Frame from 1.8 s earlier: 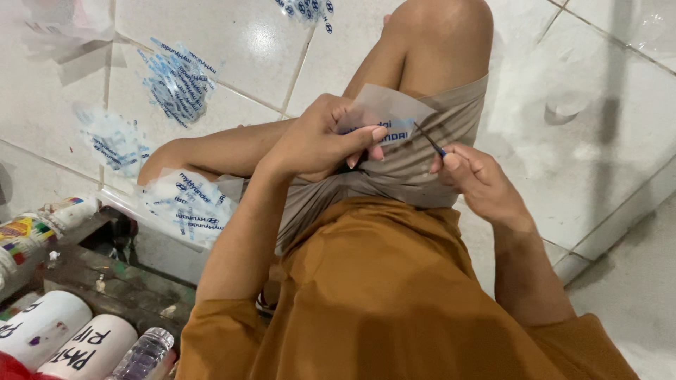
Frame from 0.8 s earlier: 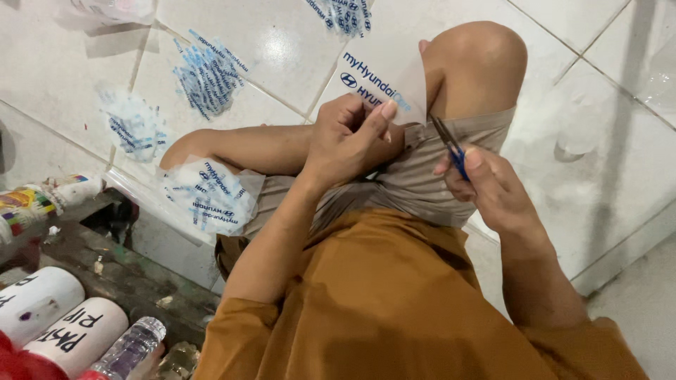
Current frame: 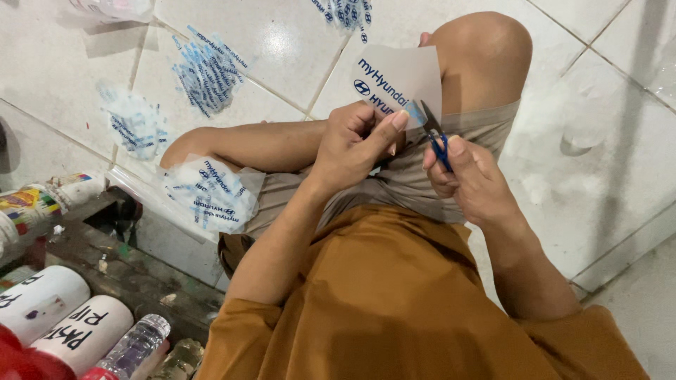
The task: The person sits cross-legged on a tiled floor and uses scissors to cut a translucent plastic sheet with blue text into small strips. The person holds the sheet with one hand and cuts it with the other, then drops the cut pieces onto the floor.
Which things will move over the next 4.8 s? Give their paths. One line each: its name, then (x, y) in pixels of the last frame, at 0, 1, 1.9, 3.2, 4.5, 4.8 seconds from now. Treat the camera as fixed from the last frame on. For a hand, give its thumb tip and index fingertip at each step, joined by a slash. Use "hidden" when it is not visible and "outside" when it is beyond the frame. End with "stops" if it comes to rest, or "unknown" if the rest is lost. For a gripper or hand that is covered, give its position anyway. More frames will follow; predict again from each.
blue-handled thread snips: (436, 137) (465, 154) (525, 166) (384, 136) (364, 127) (364, 123)
translucent myHyundaiCare printed sheet: (397, 87) (458, 117) (498, 191) (325, 69) (323, 83) (325, 85)
left hand: (406, 114)/(396, 143) (455, 148)/(434, 167) (496, 209)/(478, 219) (327, 103)/(329, 98) (327, 106)/(333, 117) (331, 110)/(337, 121)
right hand: (457, 135)/(423, 160) (483, 158)/(449, 178) (537, 175)/(500, 193) (399, 132)/(376, 147) (377, 136)/(362, 161) (376, 129)/(362, 157)

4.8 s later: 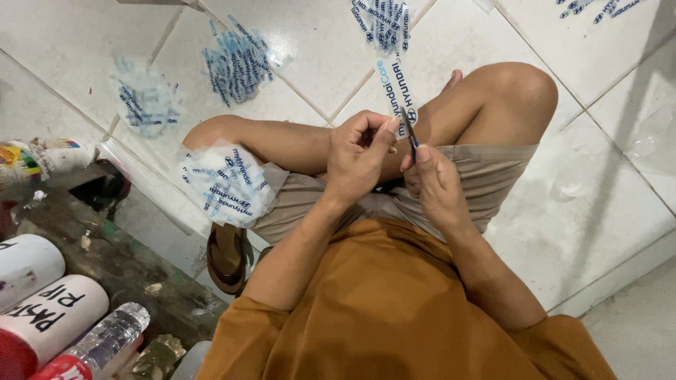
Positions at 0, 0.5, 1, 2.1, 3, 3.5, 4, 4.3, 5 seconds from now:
blue-handled thread snips: (412, 137) (411, 129) (410, 125) (387, 74) outside outside outside outside outside
translucent myHyundaiCare printed sheet: (395, 95) (402, 101) (404, 108) (378, 59) outside (204, 18) (210, 31) (209, 32) hidden
narrow Hyundai logo strip: hidden hidden hidden hidden outside outside outside outside (341, 2)
left hand: (396, 119)/(398, 130) (398, 123)/(395, 128) (390, 96)/(389, 120) (380, 51)/(382, 79) outside/(277, 10) (205, 28)/(201, 49) (221, 46)/(214, 62) (219, 46)/(211, 61) (79, 75)/(99, 104)
right hand: (425, 145)/(401, 168) (427, 137)/(402, 162) (426, 134)/(401, 160) (399, 74)/(382, 104) outside outside outside outside (344, 8)/(355, 13)

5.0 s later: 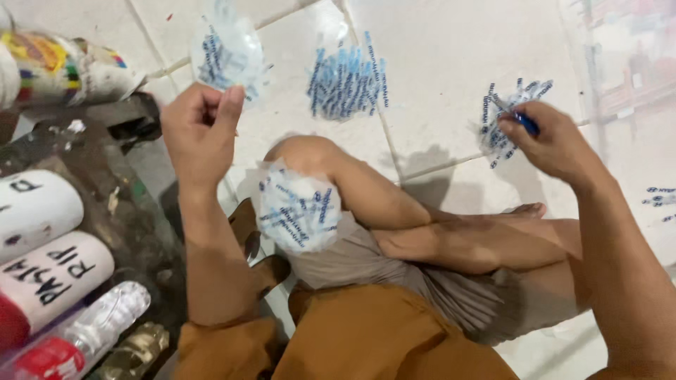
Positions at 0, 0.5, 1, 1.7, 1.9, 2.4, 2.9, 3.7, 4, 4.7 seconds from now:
blue-handled thread snips: (521, 119) (426, 247) (372, 257) (338, 250) (338, 254) (402, 253) (493, 286) (480, 288) (485, 293) (502, 300)
translucent myHyundaiCare printed sheet: hidden (306, 232) (306, 232) (306, 232) (307, 239) (353, 256) (408, 234) (439, 227) (443, 229) (463, 237)
left hand: (238, 88)/(234, 115) (277, 247)/(250, 228) (296, 253)/(281, 229) (297, 270)/(278, 241) (287, 266)/(262, 243) (336, 286)/(325, 249) (440, 280)/(436, 267) (486, 265)/(481, 279) (490, 266)/(486, 281) (497, 292)/(497, 291)
right hand: (503, 125)/(504, 129) (414, 252)/(406, 250) (356, 259)/(355, 248) (319, 250)/(314, 243) (329, 248)/(316, 241) (366, 261)/(371, 256) (464, 282)/(463, 278) (495, 295)/(456, 285) (500, 300)/(461, 294) (516, 312)/(478, 310)

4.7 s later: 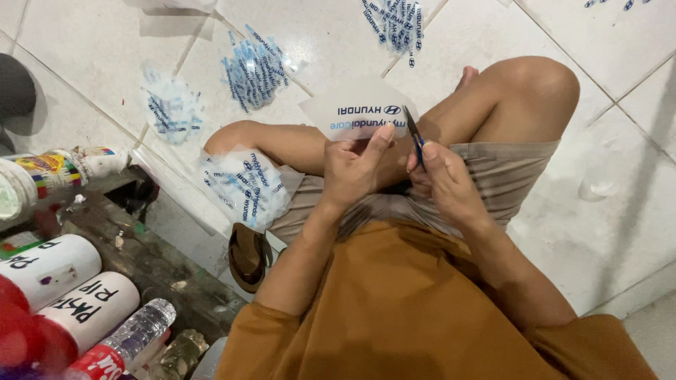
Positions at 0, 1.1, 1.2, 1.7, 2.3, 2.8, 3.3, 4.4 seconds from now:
blue-handled thread snips: (416, 140) (434, 149) (436, 150) (441, 160) (539, 185) (628, 211) (550, 163) (498, 182)
translucent myHyundaiCare printed sheet: (361, 112) (392, 112) (392, 112) (418, 126) (533, 169) (558, 239) (521, 174) (492, 163)
left hand: (390, 130)/(392, 129) (416, 144)/(419, 133) (417, 142)/(420, 130) (447, 157)/(434, 156) (531, 216)/(527, 212) (540, 261)/(557, 261) (533, 182)/(521, 198) (504, 173)/(499, 185)
right hand: (429, 142)/(407, 166) (453, 155)/(430, 181) (452, 155)/(430, 181) (459, 162)/(438, 189) (559, 194)/(520, 223) (612, 221)/(594, 217) (540, 169)/(529, 169) (516, 185)/(481, 200)

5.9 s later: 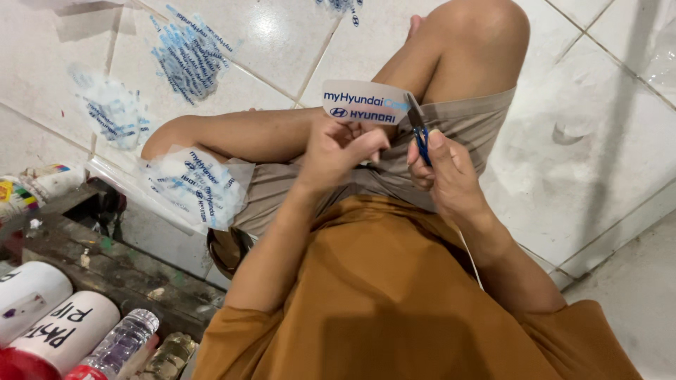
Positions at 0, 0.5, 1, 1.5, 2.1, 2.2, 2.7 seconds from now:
blue-handled thread snips: (419, 132) (426, 146) (446, 162) (500, 168) (544, 161) (521, 164) (429, 189)
translucent myHyundaiCare printed sheet: (365, 103) (375, 109) (421, 122) (496, 151) (498, 184) (482, 171) (387, 190)
left hand: (378, 137)/(384, 125) (403, 140)/(403, 152) (438, 161)/(436, 168) (498, 197)/(494, 202) (493, 217)/(490, 225) (487, 203)/(484, 211) (385, 184)/(393, 162)
right hand: (436, 130)/(407, 158) (443, 146)/(419, 169) (462, 161)/(435, 183) (514, 170)/(485, 195) (559, 168)/(513, 181) (513, 174)/(495, 177) (418, 197)/(423, 198)

